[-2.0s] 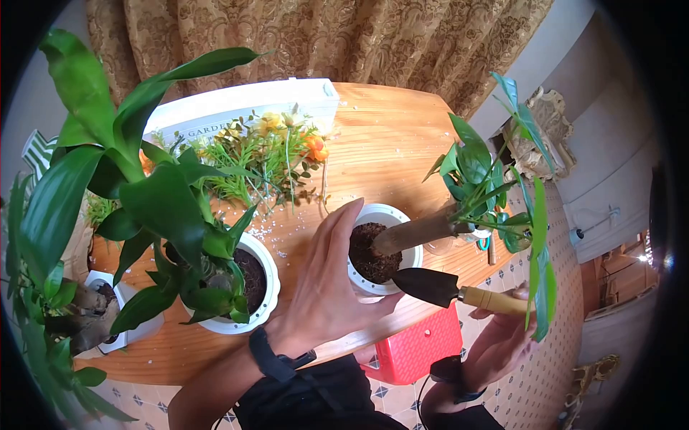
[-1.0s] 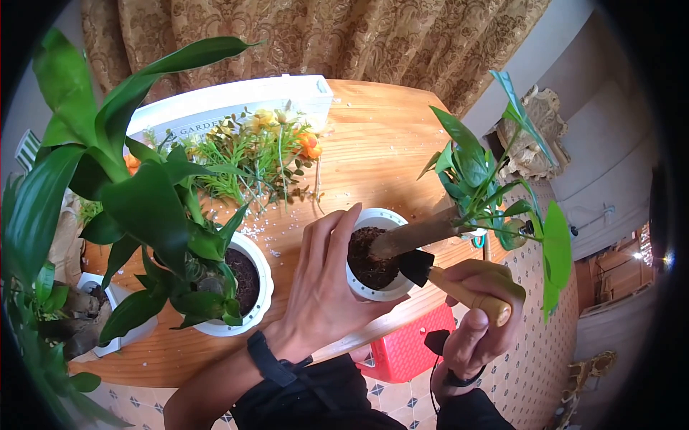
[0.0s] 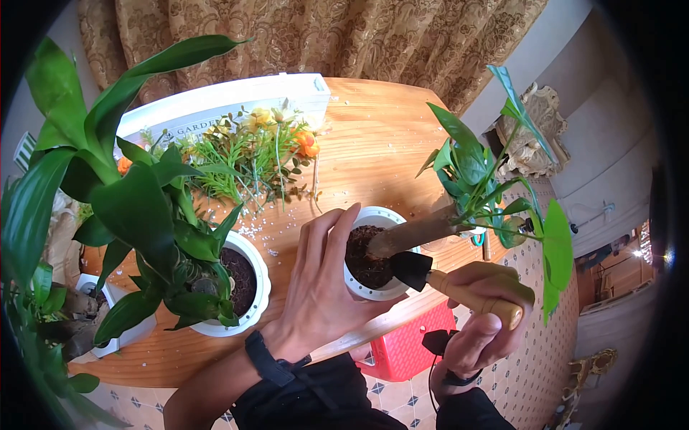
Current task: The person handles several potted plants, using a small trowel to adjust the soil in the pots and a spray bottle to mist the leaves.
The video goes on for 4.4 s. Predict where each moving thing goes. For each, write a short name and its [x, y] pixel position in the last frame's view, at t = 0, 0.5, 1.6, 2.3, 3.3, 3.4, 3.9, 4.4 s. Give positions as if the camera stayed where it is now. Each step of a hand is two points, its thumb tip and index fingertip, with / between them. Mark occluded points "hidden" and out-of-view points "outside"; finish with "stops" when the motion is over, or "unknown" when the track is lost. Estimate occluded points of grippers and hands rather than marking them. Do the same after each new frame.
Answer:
small trowel with wooden handle: [446, 284] [445, 281] [445, 278] [454, 275] [454, 275] [450, 270] [450, 278] [453, 280]
right hand: [488, 335]/[478, 285] [492, 326]/[479, 279] [482, 324]/[475, 275] [474, 317]/[480, 268] [472, 313]/[479, 268] [470, 309]/[478, 264] [468, 315]/[477, 270] [470, 324]/[479, 274]

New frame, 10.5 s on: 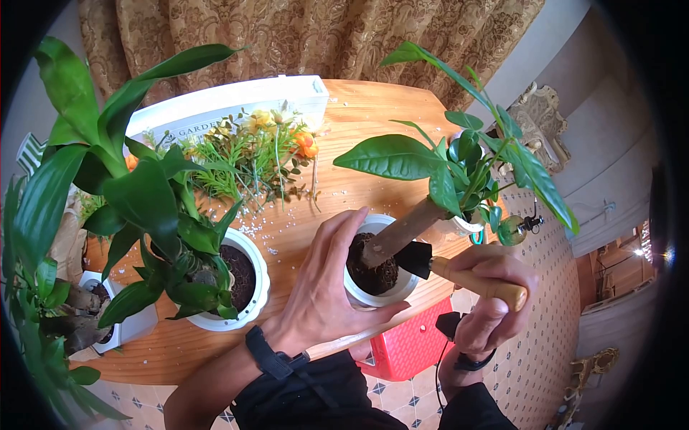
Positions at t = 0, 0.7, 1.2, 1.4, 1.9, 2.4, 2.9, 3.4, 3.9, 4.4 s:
right hand: [488, 311]/[479, 263] [491, 291]/[483, 255] [475, 306]/[476, 260] [474, 306]/[475, 260] [466, 312]/[471, 265] [473, 316]/[477, 266] [473, 320]/[478, 267] [480, 317]/[474, 264] [467, 321]/[474, 266] [474, 320]/[475, 270]

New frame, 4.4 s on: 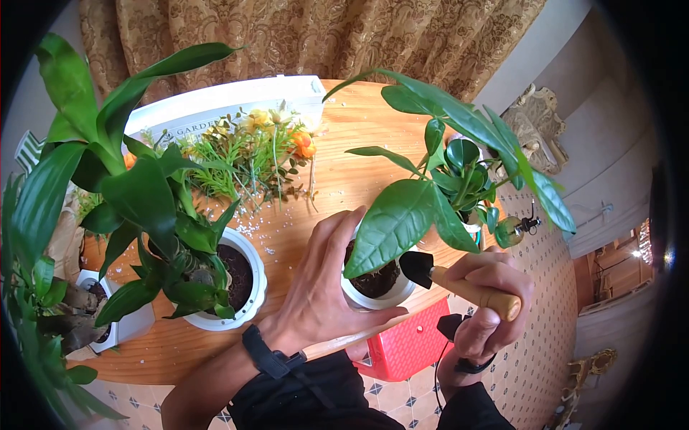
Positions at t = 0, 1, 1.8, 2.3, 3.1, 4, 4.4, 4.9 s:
small trowel with wooden handle: [449, 279] [444, 278] [445, 279] [451, 284] [452, 280] [458, 287] [466, 289] [468, 286]
left hand: [389, 315]/[367, 211] [388, 318]/[362, 223] [388, 319]/[364, 223] [388, 317]/[363, 220] [389, 314]/[363, 211] [394, 314]/[378, 214] [389, 319]/[380, 228] [384, 321]/[380, 231]
right hand: [472, 321]/[473, 271] [469, 321]/[472, 265] [466, 319]/[475, 259] [471, 328]/[481, 263] [482, 324]/[484, 264] [477, 313]/[471, 267] [486, 314]/[480, 274] [497, 315]/[486, 274]

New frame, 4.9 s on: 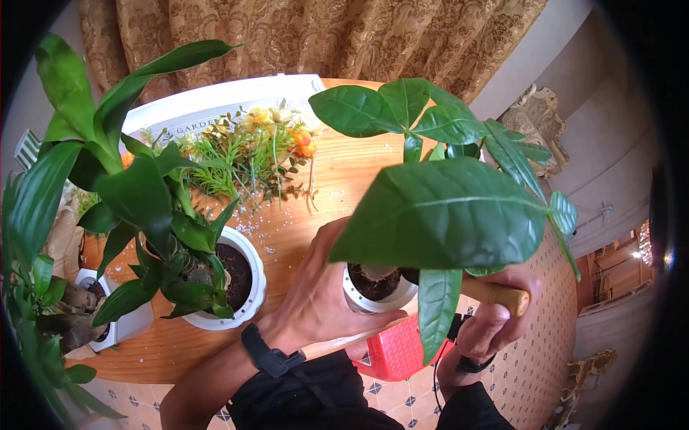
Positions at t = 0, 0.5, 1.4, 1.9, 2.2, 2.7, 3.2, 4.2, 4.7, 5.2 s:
small trowel with wooden handle: [468, 287] [468, 284] hidden hidden hidden [532, 283] [499, 272] [489, 270] [513, 295] [509, 294]
money tree in white pot: [380, 268] [380, 271] [380, 258] [381, 259] [382, 259] [384, 254] [372, 264] [372, 261] [377, 248] [386, 256]
left hand: [384, 321]/[381, 231] [383, 320]/[379, 225] [391, 319]/[364, 209] [396, 311]/[369, 208] [394, 312]/[369, 208] [393, 310]/[374, 218] [373, 326]/[361, 236] [383, 323]/[362, 226] [378, 314]/[378, 269] [384, 306]/[371, 234]
right hand: [497, 316]/[486, 274] [481, 309]/[480, 273] [478, 307]/[460, 273] [475, 301]/[455, 275] [480, 310]/[460, 268] [495, 287]/[497, 253] [506, 275]/[505, 261] [500, 275]/[503, 260] [483, 289]/[505, 276] [466, 288]/[488, 267]

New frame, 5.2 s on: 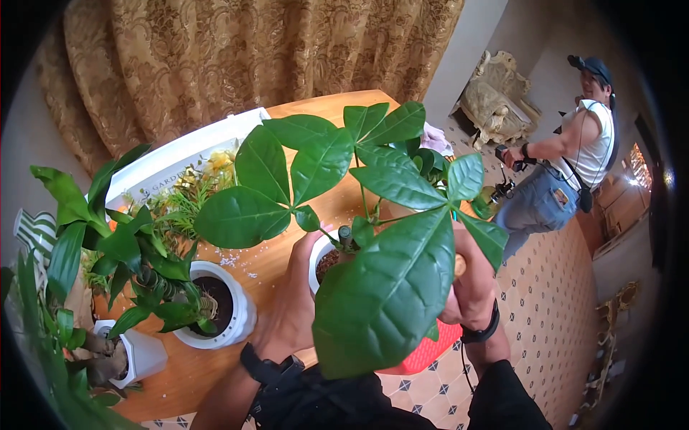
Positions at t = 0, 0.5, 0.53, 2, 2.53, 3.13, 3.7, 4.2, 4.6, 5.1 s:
small trowel with wooden handle: [458, 264] [465, 241] [464, 243] [458, 248] [459, 261] hidden hidden [441, 227] [445, 225] [440, 229]
left hand: [358, 302]/[327, 241] [362, 307]/[328, 241] [366, 310]/[329, 241] [364, 315]/[300, 231] [363, 303]/[309, 226] [369, 289]/[330, 220] [360, 298]/[314, 232] [370, 306]/[335, 227] [333, 312]/[311, 258] [337, 314]/[317, 262]
right hand: [412, 269]/[423, 245] [528, 232]/[508, 225] [525, 235]/[505, 228] [469, 248]/[473, 229] [418, 260]/[424, 237] [412, 254]/[412, 232] [413, 248]/[414, 228] [412, 244]/[417, 226] [411, 245]/[418, 227] [418, 243]/[427, 225]

